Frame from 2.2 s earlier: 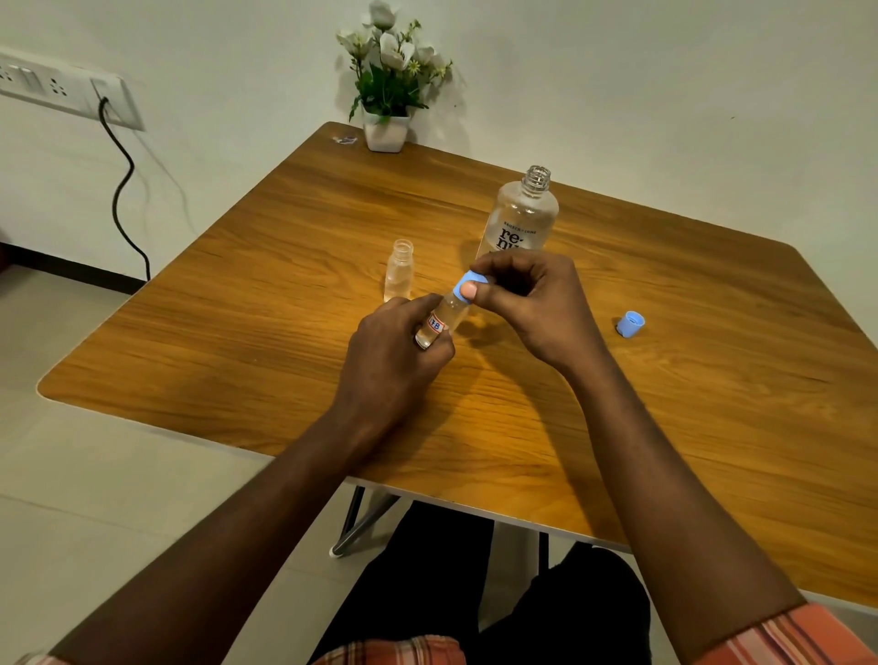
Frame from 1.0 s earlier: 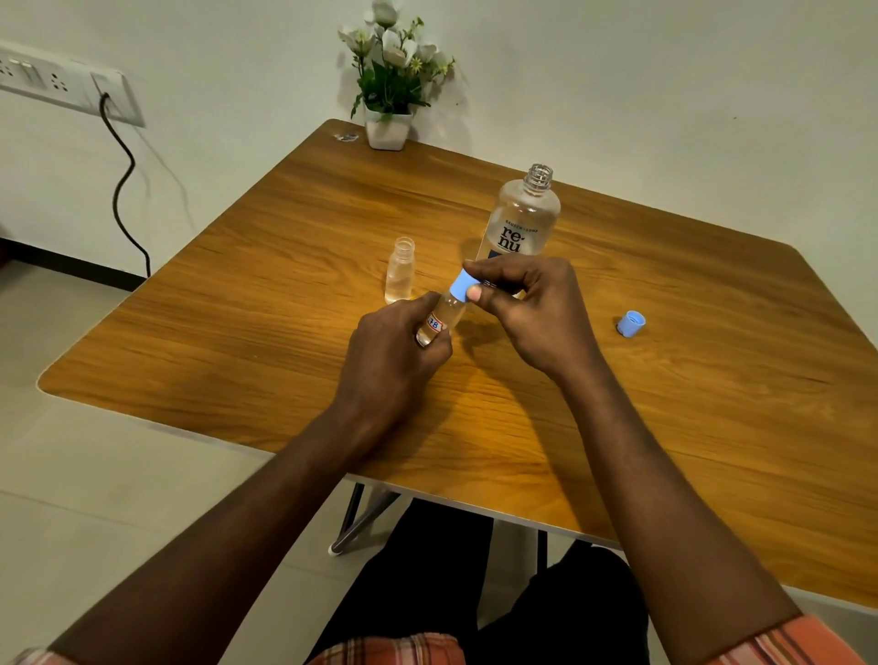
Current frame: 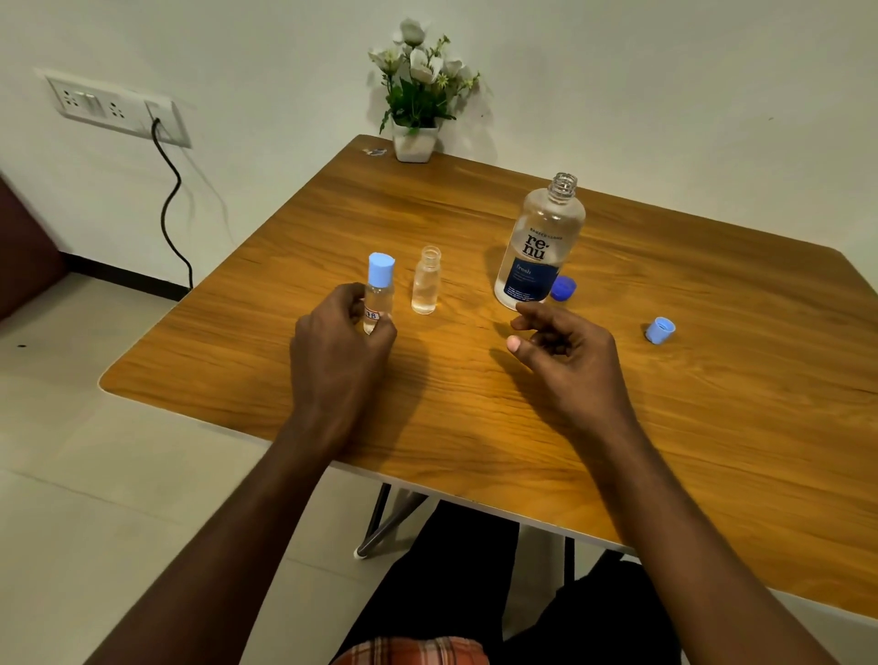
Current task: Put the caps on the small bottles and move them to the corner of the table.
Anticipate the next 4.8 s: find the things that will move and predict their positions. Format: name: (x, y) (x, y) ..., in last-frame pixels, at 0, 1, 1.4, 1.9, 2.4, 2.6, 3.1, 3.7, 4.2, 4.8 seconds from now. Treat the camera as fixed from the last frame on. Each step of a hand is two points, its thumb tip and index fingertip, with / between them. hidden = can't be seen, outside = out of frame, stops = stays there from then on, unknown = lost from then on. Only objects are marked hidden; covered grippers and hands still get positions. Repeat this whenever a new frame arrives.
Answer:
small plain clear bottle: (427, 284) (427, 284) (427, 284) (428, 282) (432, 281) (433, 281) (493, 324) (504, 338) stops
light blue cap: (660, 329) (660, 329) (660, 329) (664, 329) (661, 328) (661, 329) (614, 331) (553, 314) (542, 304) (538, 307)
left hand: (390, 310)/(371, 282) (448, 312)/(421, 278) (444, 304)/(414, 285) (444, 292)/(422, 296) (443, 287)/(423, 296) (446, 287)/(427, 291) (507, 327)/(487, 308) (513, 351)/(499, 314) stops
right hand: (510, 341)/(517, 299) (650, 345)/(657, 337) (666, 344)/(696, 328) (643, 331)/(680, 317) (649, 331)/(672, 319) (648, 331)/(664, 323) (601, 334)/(614, 322) (546, 331)/(563, 286) (548, 314)/(547, 273) (540, 305)/(545, 292)

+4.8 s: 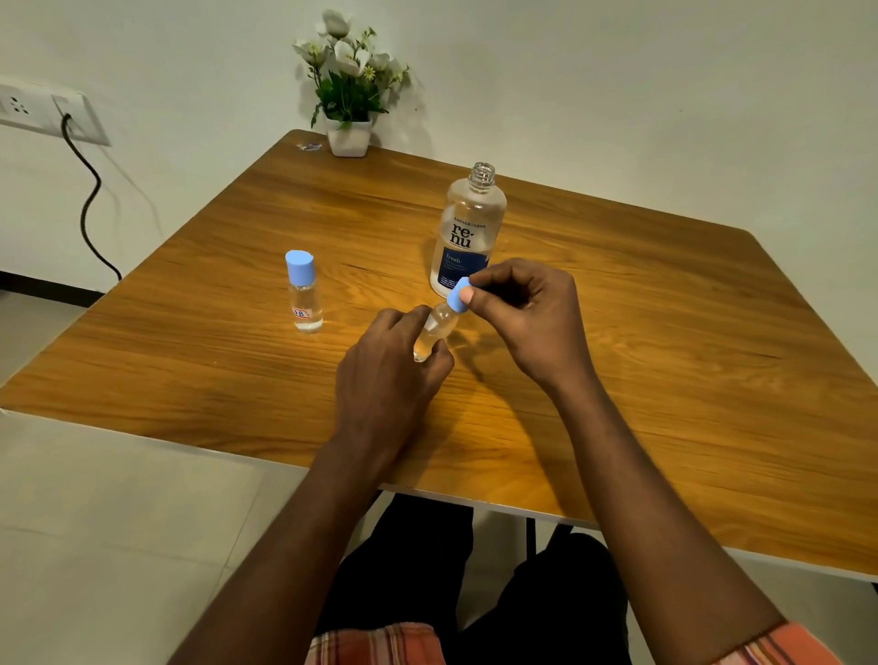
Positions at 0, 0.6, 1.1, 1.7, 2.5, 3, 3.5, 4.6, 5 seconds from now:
right hand: (462, 291)/(467, 279) (463, 298)/(463, 271) (461, 292)/(469, 292) (477, 302)/(468, 271) (474, 303)/(474, 268) (463, 301)/(469, 267) (466, 298)/(469, 266) (456, 307)/(468, 266) (462, 308)/(465, 269)

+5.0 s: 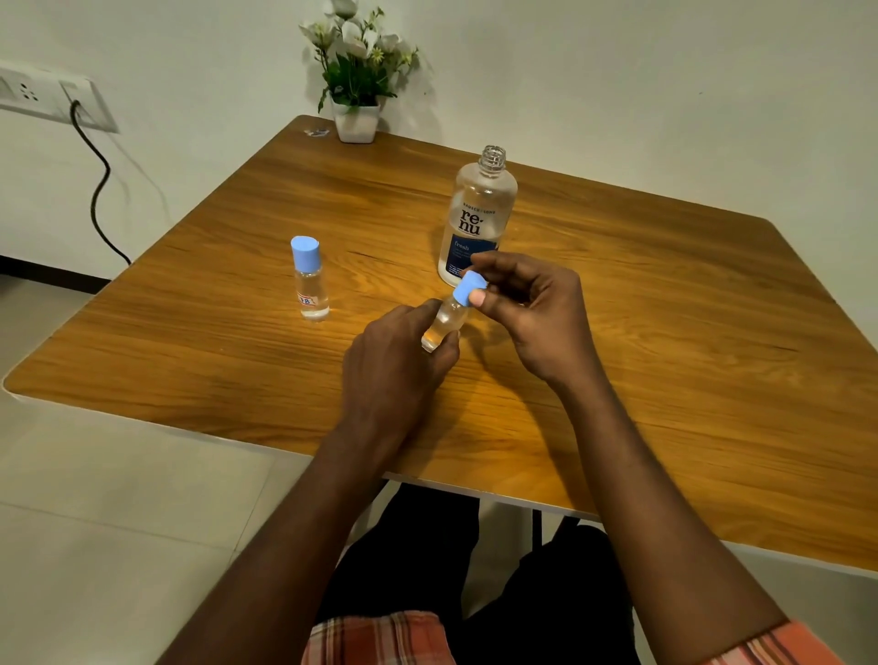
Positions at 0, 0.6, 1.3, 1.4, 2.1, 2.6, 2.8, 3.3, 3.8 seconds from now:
small plain clear bottle: (447, 318) (431, 317) (373, 292) stops
light blue cap: (469, 287) (443, 282) (376, 258) stops
left hand: (457, 329)/(449, 297) (441, 325)/(430, 304) (373, 294)/(367, 285) (373, 295)/(367, 284) (377, 318)/(362, 291) (426, 318)/(411, 288) (455, 314)/(442, 279) (453, 319)/(441, 286) (468, 293)/(447, 251)
right hand: (470, 296)/(474, 255) (439, 319)/(444, 289) (369, 286)/(386, 257) (369, 286)/(388, 256) (403, 301)/(422, 274) (470, 291)/(469, 280) (490, 291)/(488, 284) (481, 294)/(479, 288) (503, 286)/(501, 275)

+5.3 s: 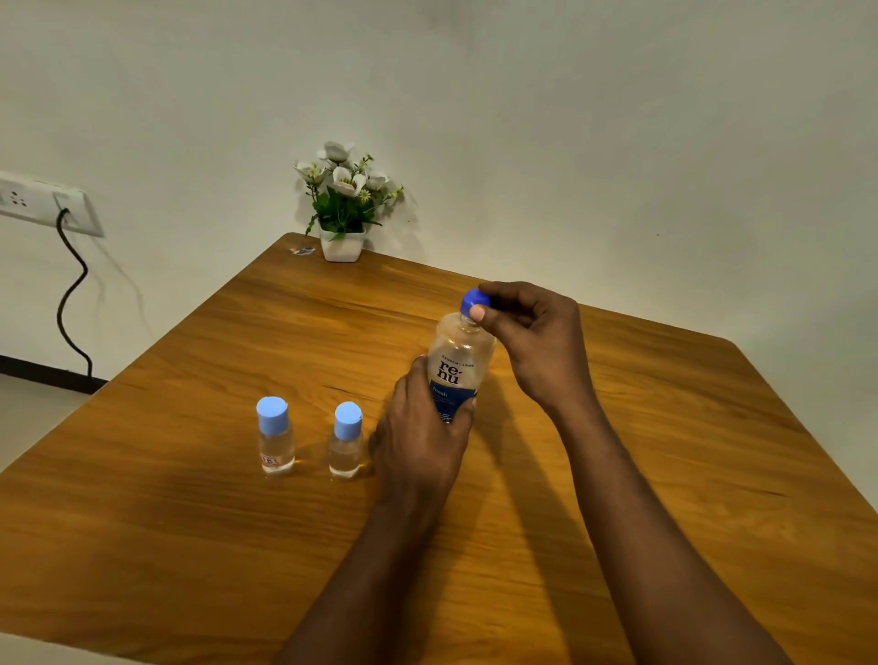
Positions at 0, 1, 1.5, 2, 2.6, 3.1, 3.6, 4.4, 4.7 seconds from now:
small plain clear bottle: (346, 455) (346, 455) (346, 455) (346, 455) (346, 455) (346, 455) (346, 455) (356, 470) (524, 507)
light blue cap: (347, 420) (347, 420) (347, 420) (347, 420) (347, 420) (347, 420) (347, 420) (364, 436) (540, 479)
dark blue cap: (475, 302) (470, 320) (470, 300) (475, 304) (475, 298) (474, 306) stops
left hand: (473, 398)/(426, 351) (471, 398)/(420, 348) (471, 397)/(421, 349) (472, 397)/(421, 350) (471, 400)/(423, 351) (464, 412)/(417, 355) (352, 485)/(347, 463) (342, 484)/(331, 446) (498, 507)/(487, 459)
right hand: (475, 307)/(481, 283) (436, 285)/(474, 279) (459, 309)/(469, 293) (458, 314)/(464, 266) (452, 304)/(478, 292) (450, 308)/(508, 295) (424, 457)/(430, 435) (351, 472)/(370, 441) (501, 507)/(517, 488)

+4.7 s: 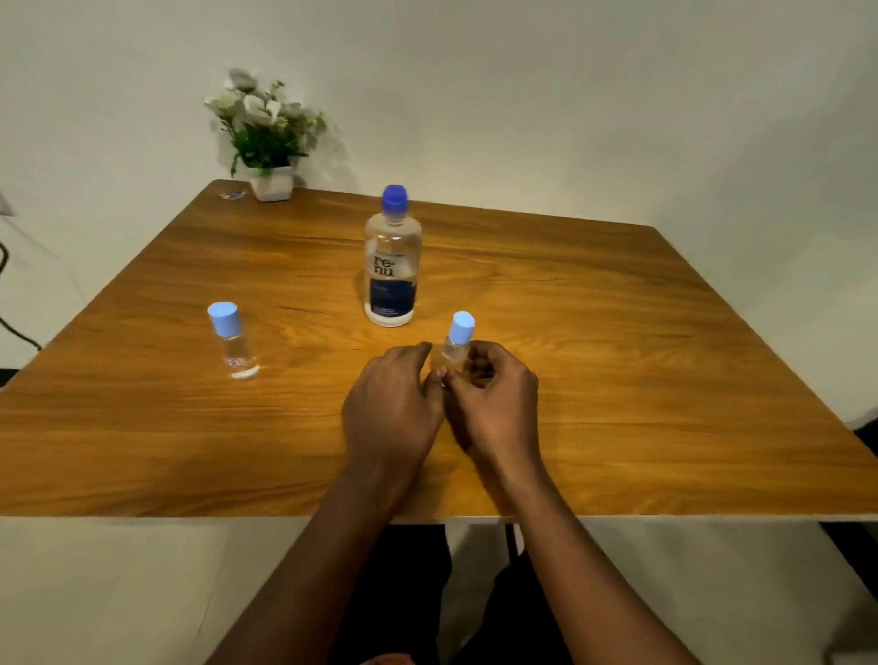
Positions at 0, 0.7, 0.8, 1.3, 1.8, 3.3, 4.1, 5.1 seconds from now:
small clear bottle with label: (237, 354) (237, 354) (237, 354) (237, 354) (237, 354) (237, 354) (287, 356) (595, 264)
light blue cap: (225, 318) (225, 318) (225, 318) (225, 318) (225, 318) (225, 318) (283, 322) (609, 238)
small plain clear bottle: (454, 357) (616, 263) (615, 248) (609, 222) stops
light blue cap: (461, 328) (627, 241) (627, 228) (618, 203) stops
left hand: (436, 365)/(424, 332) (581, 254)/(572, 229) (585, 243)/(574, 220) (588, 228)/(578, 214) (589, 228)/(579, 218) (272, 406)/(250, 367) (269, 372)/(239, 338) (560, 264)/(552, 259)
right hand: (440, 367)/(453, 352) (606, 265)/(620, 255) (607, 250)/(618, 243) (601, 224)/(612, 220) (602, 228)/(622, 221) (309, 390)/(331, 354) (272, 363)/(286, 347) (584, 263)/(593, 256)

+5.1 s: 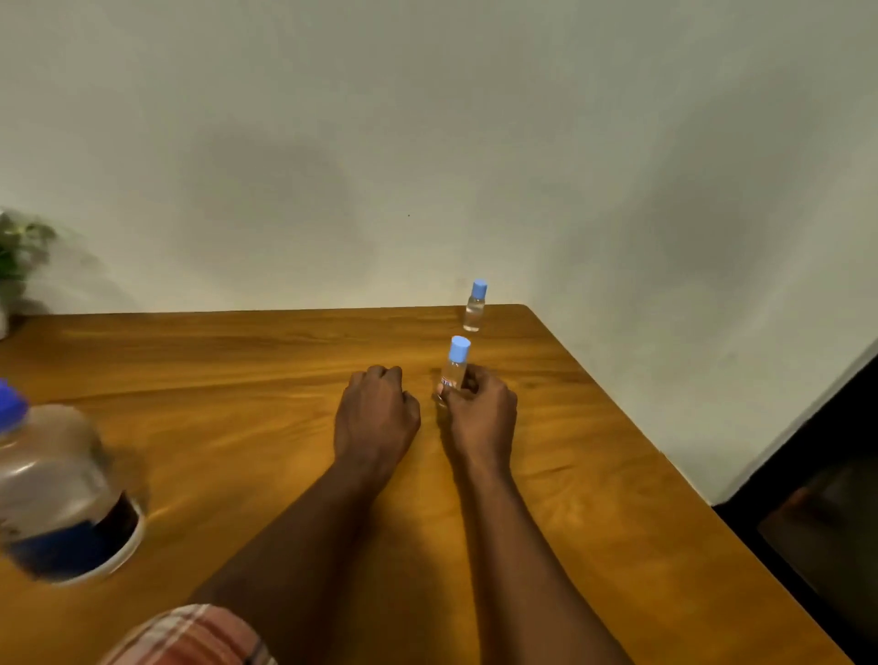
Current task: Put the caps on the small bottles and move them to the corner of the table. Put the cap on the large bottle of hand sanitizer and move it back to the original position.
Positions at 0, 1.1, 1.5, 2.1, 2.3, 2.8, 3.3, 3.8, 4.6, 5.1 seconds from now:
small clear bottle with label: (451, 380) (445, 313) stops
light blue cap: (460, 348) (449, 288) (448, 290) (448, 290) (448, 290) (448, 290) (448, 290) (448, 290) (448, 290) hidden
large clear renu bottle: (62, 496) (62, 496) (62, 496) (62, 496) (62, 496) (62, 496) (62, 496) (58, 483) (96, 312) (92, 280)
dark blue cap: (8, 406) (8, 406) (8, 406) (8, 406) (8, 406) (8, 406) (8, 406) (3, 393) (69, 243) (68, 219)
left hand: (405, 389)/(399, 379) (426, 323)/(416, 324) (431, 337)/(418, 335) (393, 459)/(383, 434) (349, 538)/(342, 497) outside/(54, 650) outside outside (41, 345)/(15, 337) (52, 317)/(33, 314)
right hand: (437, 381)/(449, 369) (438, 318)/(451, 313) (443, 341)/(454, 334) (405, 466)/(430, 431) (363, 526)/(397, 482) outside/(187, 570) (17, 606)/(144, 491) outside/(101, 443) (47, 347)/(120, 304) (54, 313)/(116, 279)

